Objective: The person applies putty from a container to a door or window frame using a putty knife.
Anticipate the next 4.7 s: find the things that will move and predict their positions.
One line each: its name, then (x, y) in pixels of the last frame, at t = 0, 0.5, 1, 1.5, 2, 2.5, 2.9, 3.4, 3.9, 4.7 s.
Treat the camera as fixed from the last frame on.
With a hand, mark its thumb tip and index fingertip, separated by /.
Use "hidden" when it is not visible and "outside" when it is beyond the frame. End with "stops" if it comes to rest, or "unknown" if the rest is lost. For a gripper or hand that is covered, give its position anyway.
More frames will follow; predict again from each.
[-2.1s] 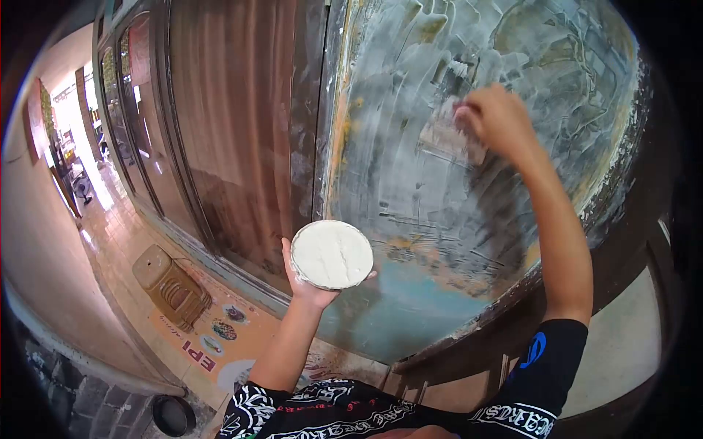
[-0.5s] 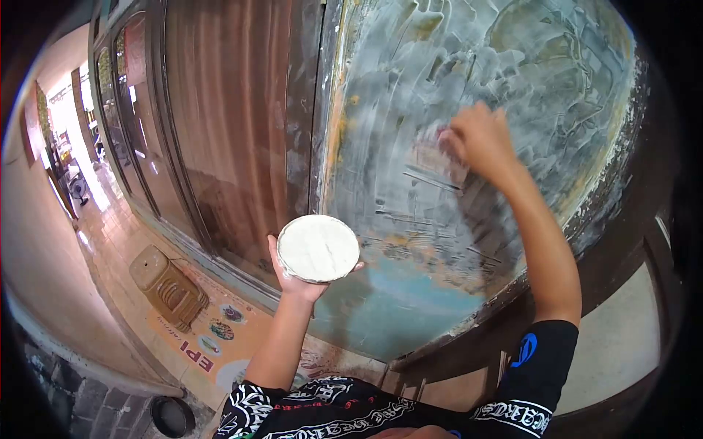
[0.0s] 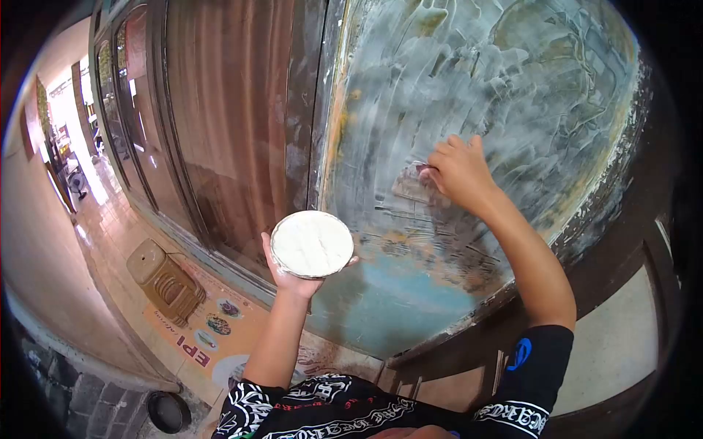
round container of white putty: (312, 244) (298, 246) (292, 246) (285, 246) (270, 246) (300, 250) (323, 253) (335, 257) (334, 258) (328, 235)
flat reddish putty scraper: (417, 183) (400, 200) (441, 142) (479, 94) (390, 177) (412, 242) (552, 103) (499, 107) (465, 134) (470, 76)
left hand: (263, 235)/(308, 213) (249, 237)/(296, 214) (243, 239)/(286, 216) (236, 240)/(279, 216) (223, 237)/(265, 215) unknown
right hand: (428, 173)/(436, 169) (412, 194)/(419, 191) (466, 139)/(471, 139) (491, 97)/(498, 103) (408, 169)/(416, 168) (423, 234)/(430, 232) (568, 107)/(570, 110) (518, 93)/(526, 93) (481, 115)/(486, 110) (488, 61)/(495, 62)

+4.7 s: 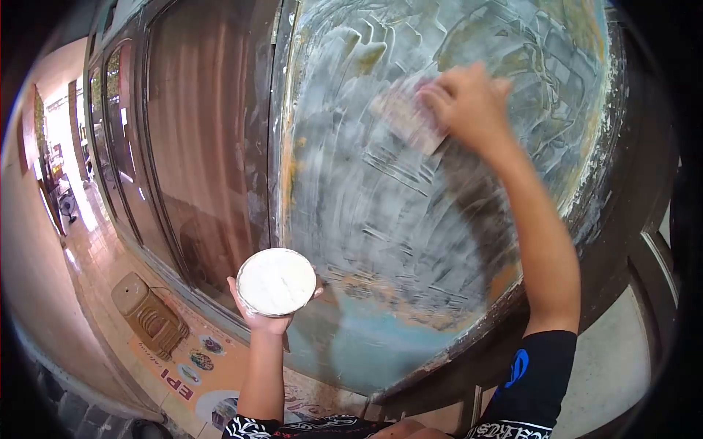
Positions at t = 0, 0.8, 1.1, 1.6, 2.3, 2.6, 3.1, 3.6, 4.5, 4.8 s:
round container of white putty: (276, 282) (246, 274) (238, 274) (241, 281) (237, 286) (235, 286) (246, 307) (259, 329) (264, 346) (279, 346)
flat reddish putty scraper: (410, 112) (461, 69) (427, 146) (518, 90) (496, 65) (381, 217) (513, 61) (292, 309) (315, 309) (323, 322)
left hand: (230, 277)/(275, 253) (201, 271)/(235, 248) (194, 273)/(229, 248) (198, 277)/(233, 254) (191, 282)/(229, 257) (189, 284)/(228, 258) unknown
right hand: (427, 92)/(438, 92) (480, 48)/(490, 51) (456, 126)/(467, 124) (533, 90)/(540, 92) (521, 52)/(527, 65) (398, 201)/(408, 197) (535, 55)/(539, 66) (307, 289)/(302, 293) (330, 309)/(325, 310) (342, 318)/(335, 320)

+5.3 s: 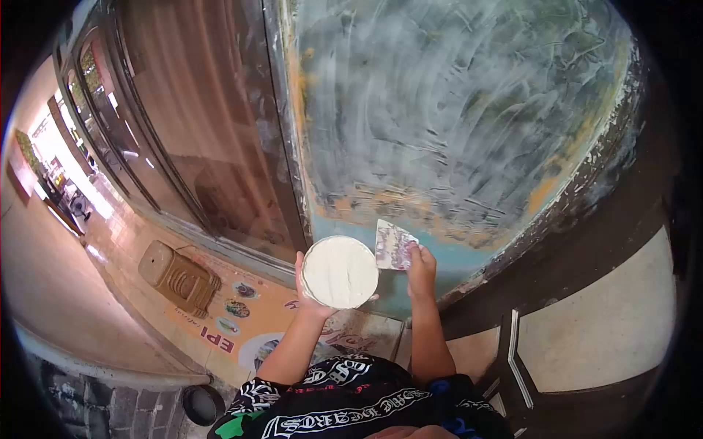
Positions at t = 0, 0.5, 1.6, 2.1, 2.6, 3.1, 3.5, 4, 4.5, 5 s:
round container of white putty: (339, 272) (371, 268) (350, 269) (359, 264) (398, 262) (439, 264) (480, 263) (489, 287) (486, 339) (515, 376)
flat reddish putty scraper: (394, 245) (424, 253) (426, 261) (410, 272) (493, 294) (474, 336) (484, 367) (456, 377) (445, 432) outside
left hand: (297, 253)/(345, 240) (328, 243)/(380, 235) (308, 246)/(360, 238) (319, 237)/(370, 233) (356, 228)/(415, 229) (407, 226)/(457, 234) (468, 217)/(504, 244) (488, 240)/(518, 279) (495, 290)/(517, 336) (530, 326)/(544, 375)
right hand: (413, 242)/(404, 243) (448, 248)/(439, 251) (450, 259)/(442, 259) (436, 295)/(434, 285) (505, 307)/(498, 318) (480, 352)/(475, 356) (478, 379)/(493, 369) (447, 393)/(452, 392) (427, 438)/outside outside

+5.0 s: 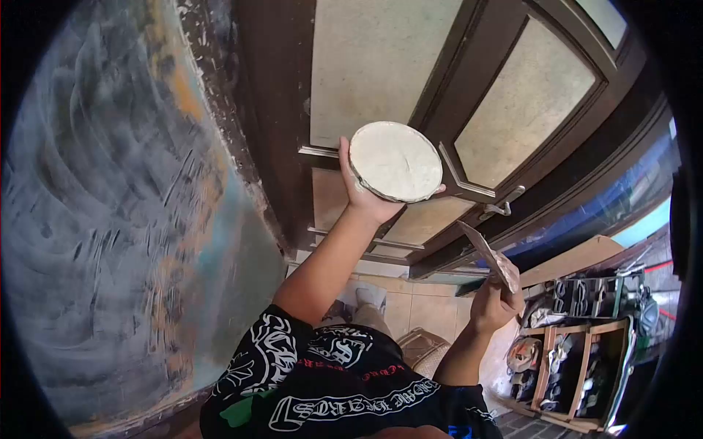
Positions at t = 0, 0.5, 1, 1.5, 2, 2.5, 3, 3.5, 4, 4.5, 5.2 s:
round container of white putty: (395, 161) (433, 188) (444, 196) (423, 193) (413, 174) (401, 150) (244, 83) (119, 164) (140, 162) (181, 140) (156, 141)
flat reddish putty scraper: (490, 255) (481, 218) (462, 213) (444, 214) (438, 218) (423, 174) (259, 62) (118, 168) (158, 141) (253, 94) outside
left hand: (338, 139)/(403, 126) (390, 150)/(447, 156) (398, 156)/(457, 164) (374, 154)/(435, 158) unknown
right hand: (489, 276)/(495, 265) (491, 254)/(494, 238) (476, 250)/(475, 225) (463, 252)/(454, 227) (460, 259)/(451, 235) (466, 209)/(447, 189) (373, 78)/(313, 47) (195, 129)/(133, 141) (251, 93)/(195, 96) (320, 60)/(294, 56) outside

